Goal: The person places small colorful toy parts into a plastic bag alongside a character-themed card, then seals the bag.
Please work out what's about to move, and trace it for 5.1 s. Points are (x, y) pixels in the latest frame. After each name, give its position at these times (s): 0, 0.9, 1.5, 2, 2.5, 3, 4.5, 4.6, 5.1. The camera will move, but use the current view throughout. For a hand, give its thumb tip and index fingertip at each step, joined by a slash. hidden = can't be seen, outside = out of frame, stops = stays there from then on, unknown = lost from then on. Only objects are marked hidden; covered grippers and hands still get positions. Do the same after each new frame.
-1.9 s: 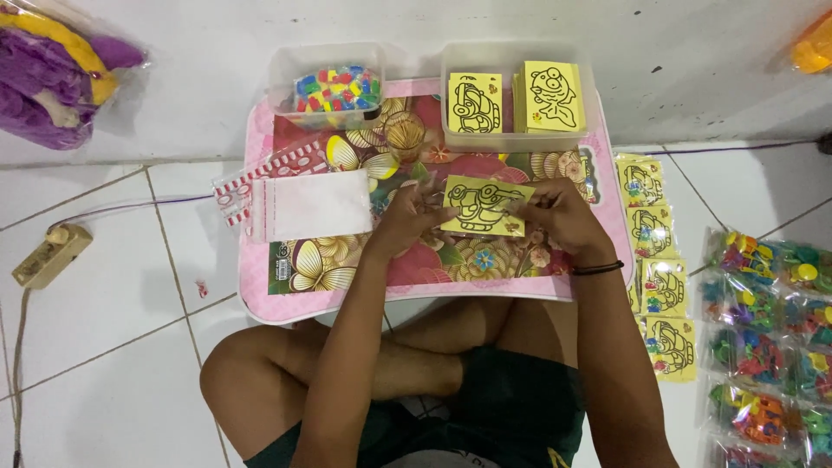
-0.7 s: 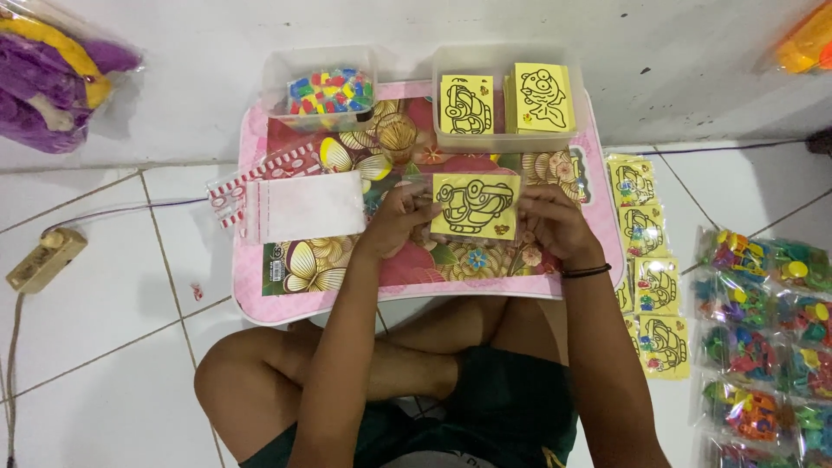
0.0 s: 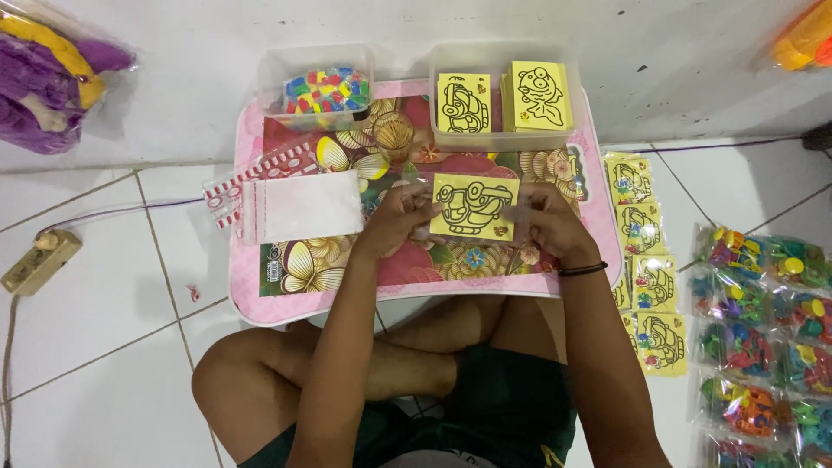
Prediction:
yellow card with car drawing: (474, 207) (463, 208) (456, 208) (336, 205) (322, 210) (327, 213) (343, 217) (356, 218) (370, 218)
clear plastic bag: (474, 208) (479, 209) (473, 208) (351, 196) (336, 199) (340, 204) (363, 207) (374, 209) (389, 212)
small packet of colorful toy parts: hidden hidden hidden hidden hidden hidden (431, 172) (440, 184) (424, 202)
left hand: (440, 207)/(443, 198) (445, 210)/(448, 188) (437, 217)/(440, 198) (328, 225)/(321, 212) (313, 228)/(309, 220) (314, 231)/(316, 219) (331, 236)/(325, 221) (342, 235)/(338, 219) (360, 231)/(354, 214)
right hand: (515, 218)/(507, 208) (491, 215)/(489, 211) (492, 211)/(487, 198) (502, 177)/(491, 178) (364, 91)/(362, 91) (314, 82)/(311, 83) (445, 159)/(456, 136) (455, 170)/(465, 149) (441, 190)/(446, 171)

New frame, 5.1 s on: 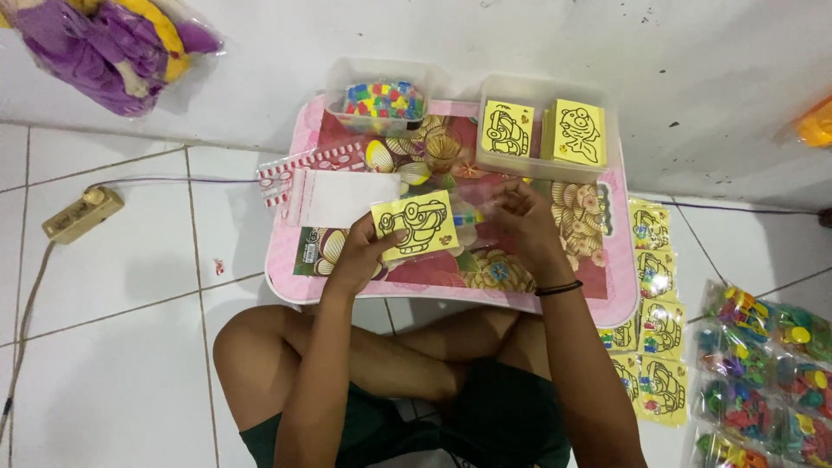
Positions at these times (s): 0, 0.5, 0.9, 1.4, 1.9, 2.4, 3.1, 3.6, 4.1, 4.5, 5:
yellow card with car drawing: (415, 225) (414, 228) (417, 231) (421, 235) (428, 240) (426, 239) (409, 223) stops
clear plastic bag: (434, 222) (431, 224) (434, 229) (437, 234) (444, 238) (443, 238) (427, 222) stops
small packet of colorful toy parts: (468, 218) (464, 211) (433, 224) (415, 231) (416, 228) (412, 225) (393, 211) (398, 213) stops
thin wooden stick: hidden hidden hidden hidden hidden hidden hidden (447, 153) (465, 141) (495, 143) (523, 218)
left hand: (403, 235)/(399, 219) (400, 237)/(398, 222) (401, 241)/(400, 226) (404, 243)/(405, 230) (403, 238)/(407, 239) (400, 235)/(405, 242) (385, 210)/(395, 214) (391, 214)/(401, 215) stops
right hand: (487, 209)/(493, 193) (485, 205)/(492, 187) (451, 224)/(459, 182) (434, 226)/(443, 224) (436, 232)/(448, 231) (437, 223)/(444, 223) (457, 177)/(446, 164) (463, 156)/(457, 155) (482, 140)/(473, 133) (497, 142)/(491, 137) (535, 219)/(533, 221)

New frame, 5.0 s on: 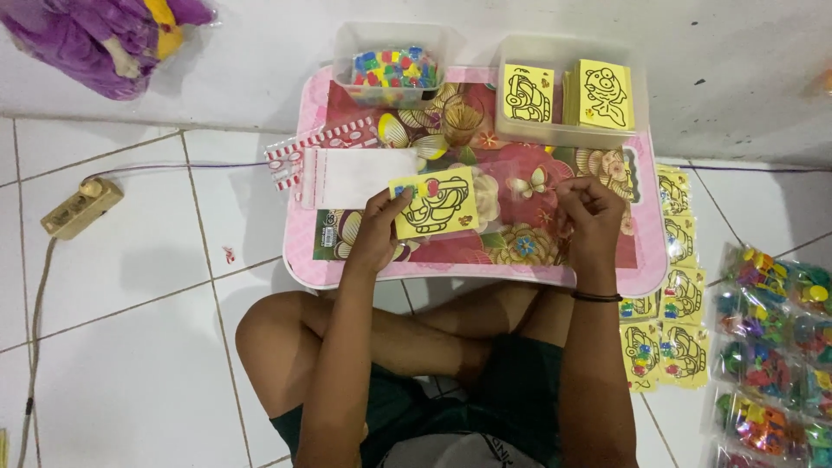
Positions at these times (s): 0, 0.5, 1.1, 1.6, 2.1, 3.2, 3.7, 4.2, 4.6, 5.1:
yellow card with car drawing: (434, 203) (433, 202) (430, 201) (429, 201) (430, 201) (426, 197) (474, 206) (488, 229) (485, 236) (486, 236)
clear plastic bag: (450, 200) (449, 199) (445, 200) (445, 199) (446, 200) (443, 194) (482, 194) (493, 213) (489, 222) (487, 230)
small packet of colorful toy parts: (419, 190) (417, 189) (413, 190) (412, 190) (412, 190) (408, 188) (455, 216) (476, 243) (473, 250) (473, 251)
thin wooden stick: (549, 190) (503, 192) (476, 195) (469, 200) hidden hidden hidden hidden hidden hidden
left hand: (411, 190)/(417, 192) (408, 191)/(418, 193) (426, 209)/(420, 196) (424, 208)/(418, 194) (423, 208)/(417, 194) (418, 205)/(412, 192) (421, 201)/(434, 195) (446, 208)/(442, 188) (456, 203)/(442, 181) (457, 205)/(445, 186)
right hand: (561, 190)/(559, 192) (496, 198)/(495, 193) (479, 207)/(478, 195) (518, 198)/(482, 200) (506, 198)/(477, 202) (510, 198)/(478, 202) (497, 185)/(506, 198) (504, 203)/(518, 214) (505, 214)/(538, 164) (501, 223)/(506, 186)

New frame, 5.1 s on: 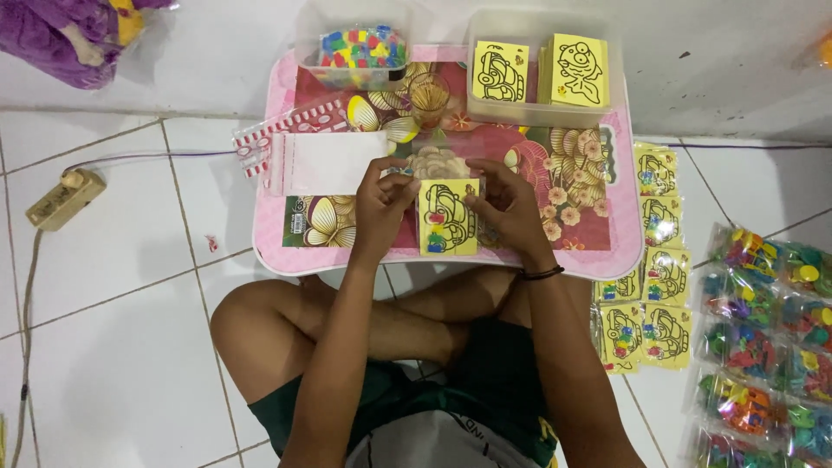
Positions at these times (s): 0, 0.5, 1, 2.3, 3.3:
yellow card with car drawing: (449, 216) (451, 214) (455, 207) (454, 193) (470, 182)
clear plastic bag: (450, 209) (451, 212) (455, 207) (456, 193) (470, 182)
small packet of colorful toy parts: (435, 231) (439, 229) (443, 223) (446, 212) (459, 200)
left hand: (417, 184)/(405, 165) (420, 184)/(422, 176) (426, 190)/(420, 167) (428, 188)/(417, 162) (438, 179)/(433, 150)
right hand: (464, 202)/(468, 162) (461, 199)/(470, 189) (478, 186)/(488, 178) (480, 183)/(485, 177) (494, 170)/(501, 159)

